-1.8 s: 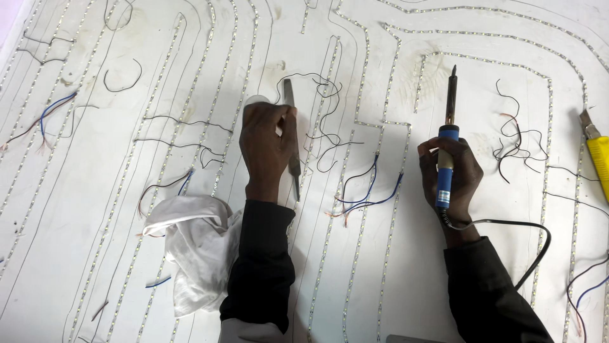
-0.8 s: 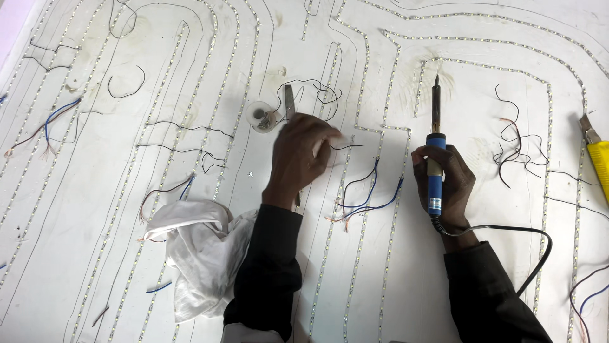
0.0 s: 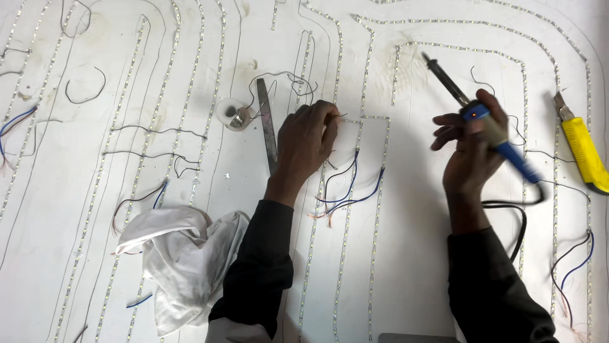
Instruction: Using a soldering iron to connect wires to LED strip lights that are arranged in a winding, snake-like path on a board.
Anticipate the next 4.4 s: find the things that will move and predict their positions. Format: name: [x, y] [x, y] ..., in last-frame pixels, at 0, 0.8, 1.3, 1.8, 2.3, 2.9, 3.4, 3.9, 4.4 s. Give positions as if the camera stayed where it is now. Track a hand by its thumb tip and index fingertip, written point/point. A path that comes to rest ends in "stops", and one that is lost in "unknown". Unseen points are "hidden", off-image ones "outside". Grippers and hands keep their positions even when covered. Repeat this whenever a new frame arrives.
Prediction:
blue soldering iron: [479, 116] [502, 82] [495, 80] [501, 77] [433, 86] [435, 88] [475, 87] [498, 82] [497, 85]
silver solder wire: [266, 98] hidden hidden [298, 72] [356, 41] [366, 60] [335, 55] [345, 56] [352, 54]
thin black wire: [304, 88] [308, 54] [337, 76] [336, 68] stops
left hand: [334, 121]/[333, 118] [343, 53]/[344, 52] [312, 74]/[315, 72] [294, 61]/[303, 83] [384, 55]/[388, 35] [399, 89]/[404, 78] [356, 60]/[359, 55] [368, 71]/[373, 63] [372, 72]/[380, 59]
right hand: [476, 118]/[479, 94] [509, 76]/[480, 72] [505, 73]/[478, 70] [508, 73]/[495, 60] [398, 100]/[416, 85] [409, 93]/[422, 87] [458, 83]/[462, 78] [508, 75]/[476, 72] [507, 73]/[483, 79]

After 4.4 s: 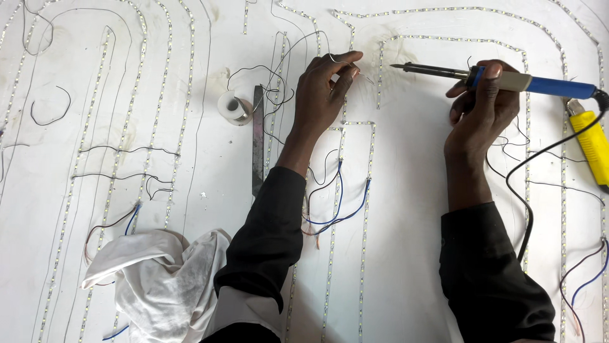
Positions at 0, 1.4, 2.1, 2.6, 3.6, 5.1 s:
blue soldering iron: [490, 79] [457, 86] [435, 87] [433, 87] [422, 86] [416, 71]
silver solder wire: [329, 52] [310, 55] [317, 60] [319, 61] [278, 63] [255, 66]
left hand: [352, 71]/[361, 56] [325, 72]/[338, 60] [327, 77]/[340, 69] [329, 78]/[341, 69] [295, 81]/[298, 77] [280, 78]/[278, 73]
right hand: [500, 66]/[474, 72] [455, 72]/[441, 88] [427, 75]/[416, 88] [424, 76]/[417, 89] [415, 76]/[405, 85] [417, 54]/[399, 85]

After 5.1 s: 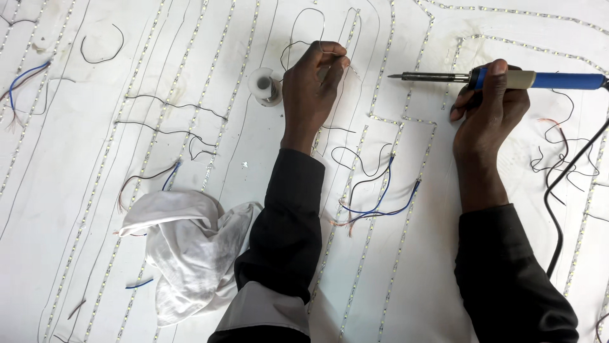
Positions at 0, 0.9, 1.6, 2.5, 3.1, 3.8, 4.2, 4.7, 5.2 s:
blue soldering iron: [495, 79] [531, 97] [550, 95] [545, 95] [528, 95] [515, 98] [525, 101] [517, 104] [520, 102]
silver solder wire: [321, 43] [376, 76] [385, 78] [376, 74] [334, 52] [350, 68] [366, 74] [372, 82] [371, 83]
left hand: [344, 60]/[342, 55] [401, 105]/[399, 105] [394, 117]/[392, 113] [393, 111]/[391, 102] [333, 76]/[342, 74] [369, 85]/[371, 87] [384, 92]/[392, 91] [393, 104]/[404, 102] [381, 116]/[397, 113]
right hand: [503, 61]/[469, 91] [542, 79]/[515, 105] [564, 78]/[532, 103] [559, 79]/[527, 104] [536, 86]/[515, 107] [524, 76]/[497, 107] [547, 79]/[516, 113] [531, 83]/[508, 108] [540, 79]/[513, 109]

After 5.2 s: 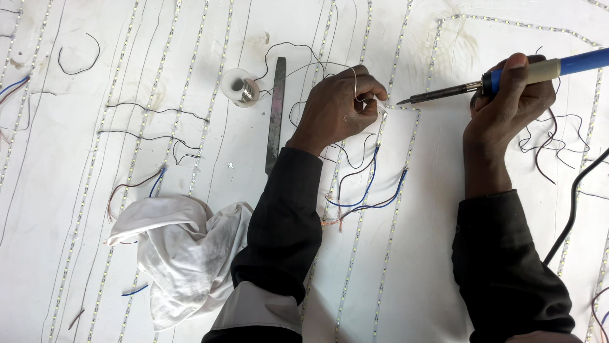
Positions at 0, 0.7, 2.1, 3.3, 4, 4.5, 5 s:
blue soldering iron: [504, 80] [515, 75] [493, 80] [492, 78] [495, 77] [516, 71] [506, 68]
silver solder wire: [353, 72] [356, 72] [361, 85] [362, 86] [364, 86] [344, 49] [322, 68]
left hand: [366, 105]/[381, 101] [376, 104]/[374, 104] [368, 94]/[389, 95] [374, 94]/[391, 99] [362, 97]/[391, 97] [358, 73]/[360, 69] [326, 97]/[330, 95]
right hand: [523, 55]/[499, 88] [534, 53]/[499, 86] [503, 52]/[487, 89] [503, 53]/[491, 88] [508, 54]/[494, 91] [539, 47]/[504, 82] [529, 46]/[495, 70]

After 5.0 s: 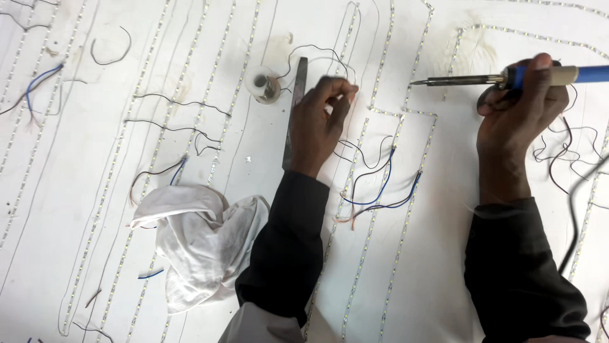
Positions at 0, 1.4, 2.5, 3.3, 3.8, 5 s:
blue soldering iron: [523, 77] [494, 85] [484, 83] [475, 86] stops
silver solder wire: [343, 69] [332, 61] [346, 70] [345, 74] stops
left hand: [345, 97]/[349, 95] [356, 85]/[352, 86] [357, 99]/[357, 102] [353, 100]/[361, 96] stops
right hand: [548, 57]/[512, 79] [502, 66]/[473, 91] [483, 65]/[462, 85] [472, 68]/[455, 87] [470, 69]/[455, 86] [466, 67]/[449, 96]

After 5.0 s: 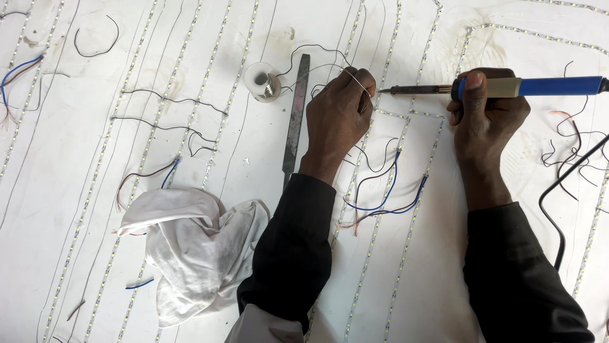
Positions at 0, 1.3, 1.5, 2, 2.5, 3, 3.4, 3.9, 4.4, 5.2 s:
blue soldering iron: [481, 89] [492, 84] [494, 85] [496, 85] [497, 83] [471, 60] [462, 61] [446, 71] [448, 72] [438, 74]
silver solder wire: [349, 74] [333, 60] [307, 39] [345, 50] [288, 36] [290, 45] [308, 53] [313, 55] stops
left hand: [352, 101]/[365, 98] [348, 84]/[350, 79] [318, 71]/[320, 65] [355, 90]/[367, 87] [295, 68]/[302, 68] [308, 67]/[313, 53] [314, 76]/[312, 73] stops
right hand: [477, 68]/[456, 98] [496, 63]/[465, 100] [499, 65]/[469, 95] [508, 64]/[480, 90] [506, 65]/[476, 87] [485, 42]/[455, 55] [477, 40]/[452, 61] [445, 57]/[438, 64] [449, 54]/[433, 74] [432, 60]/[423, 72]

